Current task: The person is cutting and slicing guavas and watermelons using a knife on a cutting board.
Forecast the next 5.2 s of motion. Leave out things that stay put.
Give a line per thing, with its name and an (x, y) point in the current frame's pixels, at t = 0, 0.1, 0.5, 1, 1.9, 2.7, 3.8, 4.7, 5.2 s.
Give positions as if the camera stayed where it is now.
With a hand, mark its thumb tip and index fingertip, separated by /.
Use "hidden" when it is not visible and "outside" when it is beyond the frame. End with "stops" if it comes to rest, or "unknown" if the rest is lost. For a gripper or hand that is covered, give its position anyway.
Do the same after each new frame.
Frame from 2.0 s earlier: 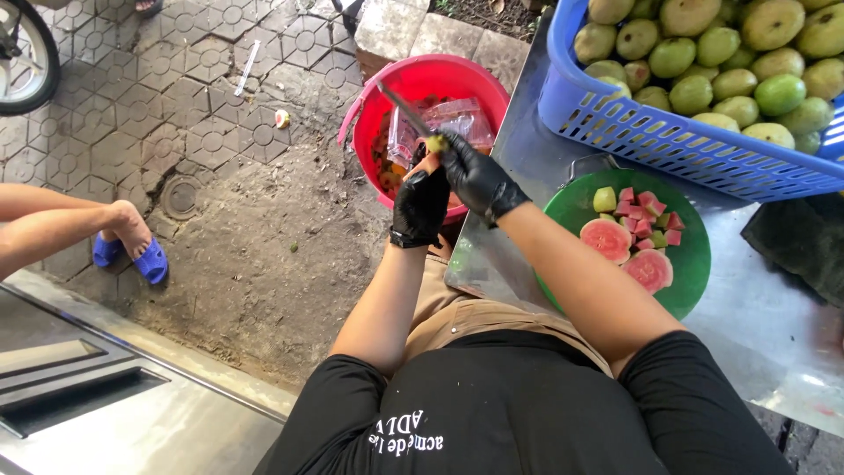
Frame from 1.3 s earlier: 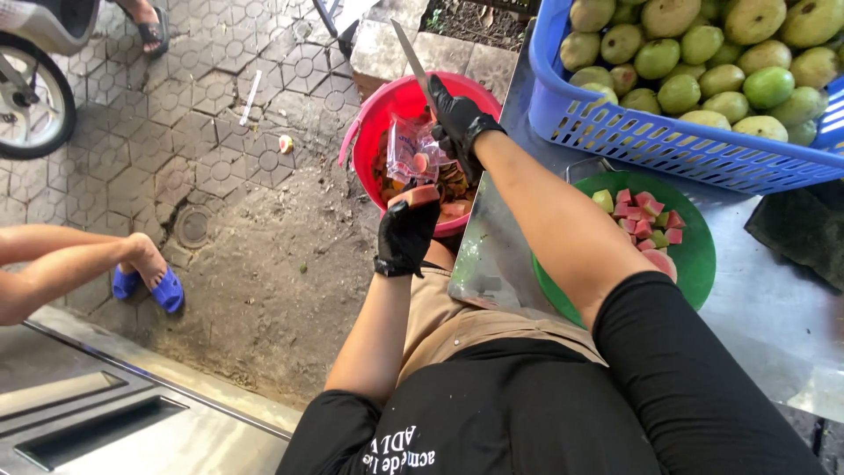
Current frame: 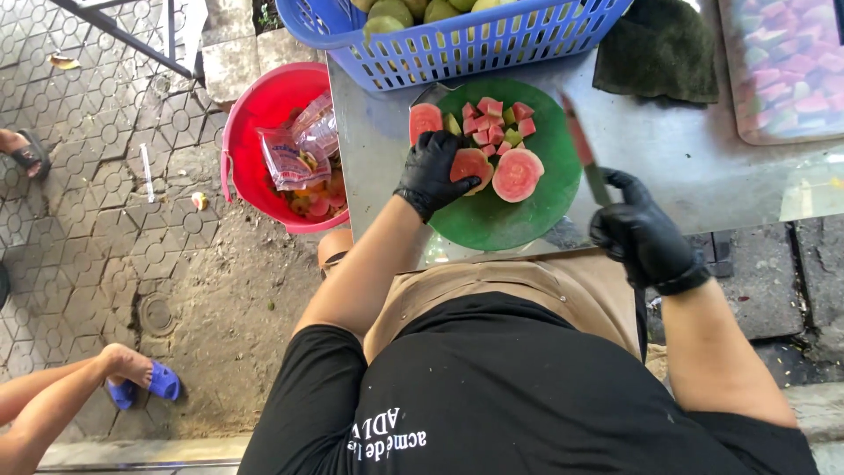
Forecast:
kitchen knife: (591, 169) (561, 173) (503, 205) (484, 194) (473, 202) (530, 178) (487, 188) (470, 191) (462, 191)
pink guava half: (471, 169) (469, 177) (447, 202) (456, 191) (459, 188) (474, 196) (451, 186) stops
left hand: (474, 185)/(467, 144) (474, 193)/(461, 161) (461, 239)/(447, 183) (468, 214)/(440, 182) (461, 215)/(435, 194) (482, 231)/(489, 173) (450, 215)/(441, 163) (453, 210)/(438, 174) (450, 207)/(427, 185)
right hand: (606, 216)/(600, 172) (586, 220)/(578, 180) (533, 230)/(521, 205) (521, 243)/(495, 193) (513, 243)/(481, 201) (548, 221)/(541, 174) (515, 230)/(495, 190) (503, 228)/(475, 189) (491, 242)/(471, 195)

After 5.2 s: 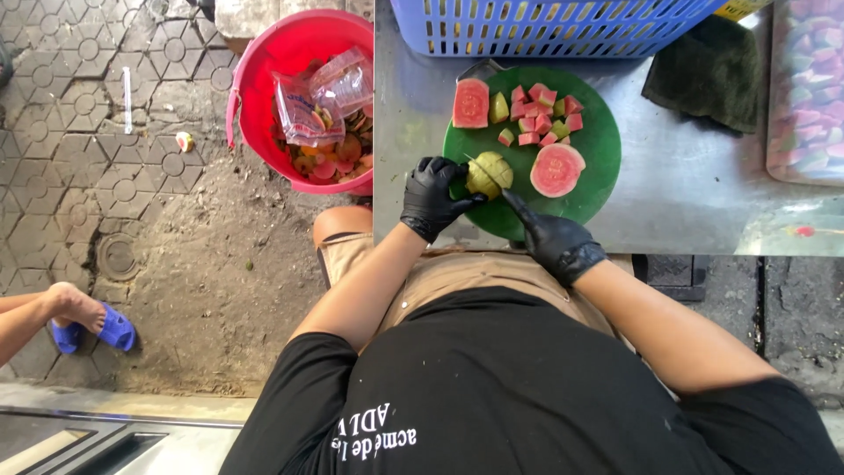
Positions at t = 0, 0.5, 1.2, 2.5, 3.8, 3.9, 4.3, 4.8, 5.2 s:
kitchen knife: (498, 186) (497, 198) (587, 178) (552, 185) (506, 184) (507, 189) (509, 189) (498, 201) (514, 205)
pink guava half: (489, 175) (492, 181) (529, 149) (523, 153) stops
pink guava half: (557, 170) (557, 170) (557, 170) (494, 174) (480, 183) (480, 188) (489, 191) (489, 190) (482, 181)
left hand: (481, 200)/(462, 173) (476, 201)/(459, 181) (514, 175)/(496, 151) (496, 183)/(476, 140) (480, 206)/(457, 171) (484, 209)/(459, 169) (502, 230)/(503, 159) (472, 209)/(512, 155) (471, 205)/(503, 182)
right hand: (516, 242)/(507, 192) (535, 244)/(510, 198) (593, 226)/(601, 178) (580, 232)/(569, 186) (540, 230)/(519, 187) (537, 234)/(519, 191) (538, 237)/(517, 191) (523, 245)/(506, 197) (557, 247)/(534, 207)

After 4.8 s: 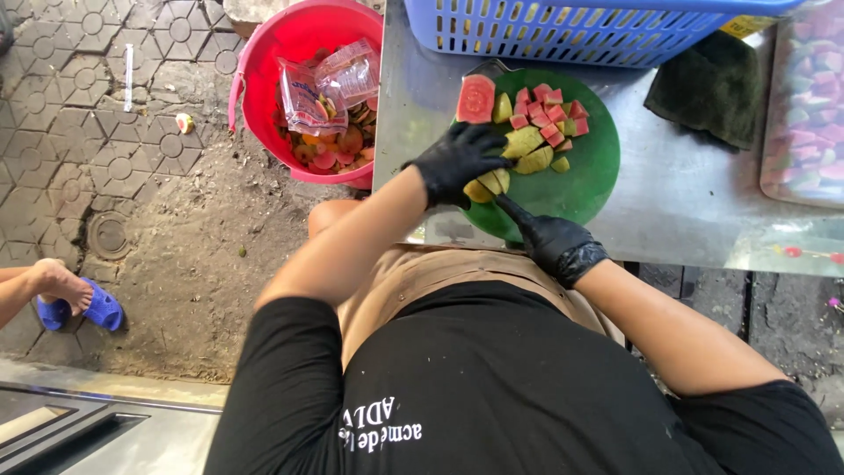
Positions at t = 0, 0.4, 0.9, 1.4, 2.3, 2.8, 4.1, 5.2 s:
kitchen knife: (494, 195) (510, 201) (532, 197) (518, 193) (489, 181) (488, 178) (558, 177) (514, 204)
pink guava half: (487, 183) (480, 175) (480, 170) (477, 173) (477, 170) (476, 172) (524, 178) (530, 176)
thick pink guava slice: (476, 99) (476, 99) (476, 99) (476, 99) (476, 99) (476, 99) (476, 99) (455, 166)
left hand: (468, 202)/(512, 151) (467, 198)/(501, 178) (493, 182)/(487, 143) (484, 203)/(470, 145) (473, 200)/(454, 168) (470, 195)/(449, 162) (524, 205)/(532, 171) (467, 187)/(444, 130)
right hand: (516, 242)/(503, 192) (549, 246)/(529, 204) (557, 246)/(553, 202) (539, 236)/(531, 188) (519, 234)/(501, 189) (518, 234)/(498, 180) (561, 233)/(569, 192) (537, 257)/(527, 226)

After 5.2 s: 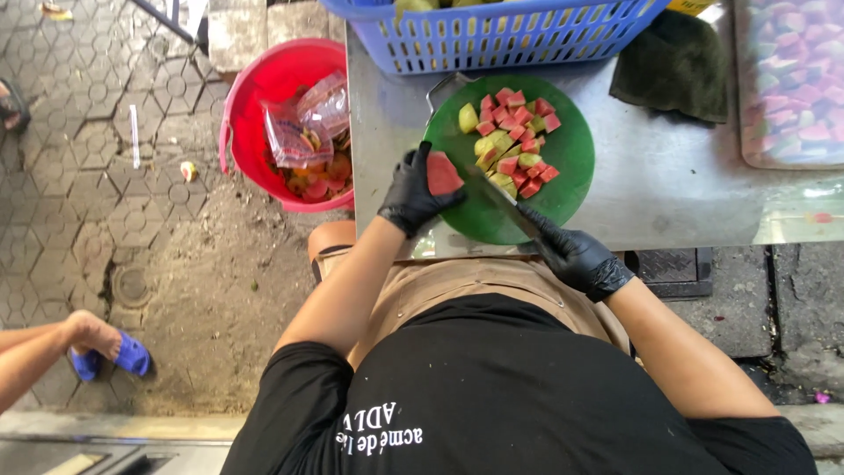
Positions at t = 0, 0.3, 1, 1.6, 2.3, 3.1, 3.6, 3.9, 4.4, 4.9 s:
kitchen knife: (505, 201) (477, 187) (462, 189) (455, 197) (499, 186) (474, 176) (468, 180) (459, 182) (491, 165) (541, 177)
thick pink guava slice: (443, 173) (442, 182) (438, 183) (442, 185) (453, 172) (457, 176) (458, 178) (456, 168) (461, 157) (452, 157)
left hand: (458, 191)/(427, 139) (450, 209)/(420, 148) (450, 209)/(418, 170) (447, 207)/(418, 176) (466, 196)/(450, 156) (451, 205)/(437, 172) (449, 205)/(432, 173) (448, 201)/(432, 190) (451, 174)/(440, 155) (516, 222)/(527, 150)
right hand: (536, 250)/(521, 220) (508, 231)/(492, 193) (497, 226)/(469, 188) (491, 233)/(462, 193) (517, 224)/(507, 179) (506, 226)/(487, 182) (504, 228)/(482, 184) (486, 231)/(468, 187) (525, 211)/(504, 175) (549, 222)/(534, 186)

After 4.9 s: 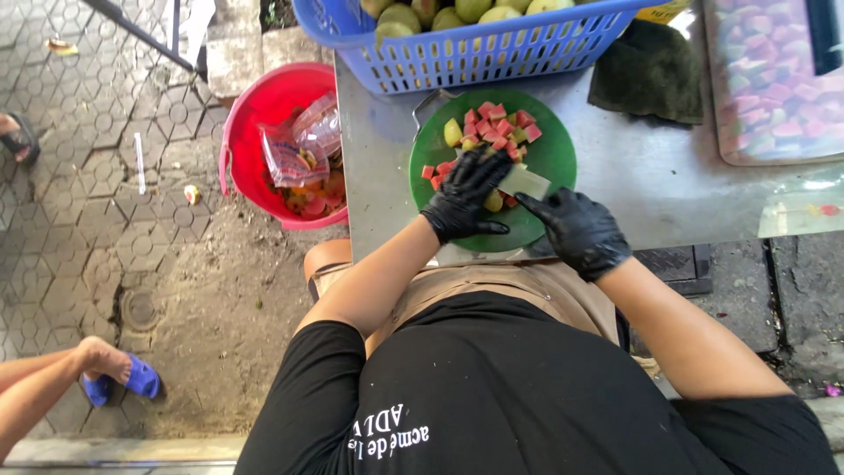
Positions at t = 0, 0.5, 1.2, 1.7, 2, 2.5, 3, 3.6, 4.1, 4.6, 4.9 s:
kitchen knife: (527, 187) (542, 197) (612, 218) (642, 235) (742, 227) outside outside outside outside (641, 67) (633, 136)
round green cutting board: (493, 169) (493, 169) (468, 180) (482, 185) (540, 171) outside outside outside (536, 136) (486, 151) (499, 160)
pile of diced guava: (491, 142) (491, 142) (462, 167) (473, 177) (528, 155) outside outside outside stops
left hand: (507, 232)/(511, 162) (419, 114)/(402, 92) (380, 146)/(387, 150) (372, 171)/(388, 196) (396, 157)/(415, 183) outside outside outside (351, 110)/(392, 92) (390, 169)/(417, 176) (345, 147)/(392, 136)
right hand: (539, 231)/(521, 197) (574, 232)/(560, 206) (637, 245)/(628, 218) (664, 265)/(654, 235) (760, 279)/(754, 236) outside outside outside outside (642, 140)/(647, 104) (635, 192)/(624, 172)

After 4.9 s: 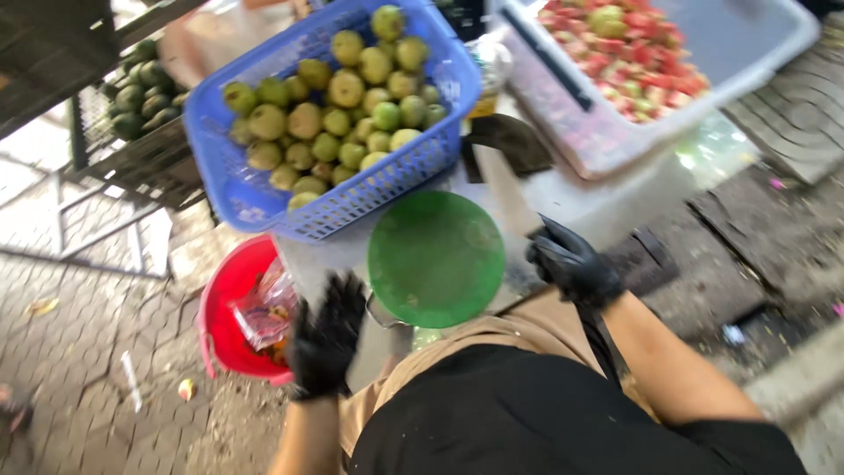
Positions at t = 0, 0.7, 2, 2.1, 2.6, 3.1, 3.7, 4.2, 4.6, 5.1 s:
kitchen knife: (514, 205) (569, 219) (576, 235) (575, 228) (462, 229) (421, 251) (404, 252) (423, 236) (421, 244) (435, 243)
small yellow-green guava: hidden hidden (338, 77) (333, 66) (349, 204) (399, 246) (396, 251) (387, 245) (390, 244) (374, 250)
left hand: (303, 301)/(337, 276) (287, 96)/(235, 70) (340, 71)/(340, 58) (328, 65)/(330, 47) (364, 216)/(336, 180) (415, 259)/(389, 237) (410, 260)/(382, 242) (396, 258)/(372, 228) (396, 254)/(377, 235) (388, 255)/(373, 231)
right hand: (535, 244)/(523, 230) (578, 239)/(576, 224) (579, 268)/(589, 239) (578, 265)/(585, 234) (486, 265)/(477, 235) (459, 286)/(439, 254) (440, 279)/(411, 247) (450, 271)/(429, 237) (453, 279)/(430, 243) (465, 298)/(436, 250)

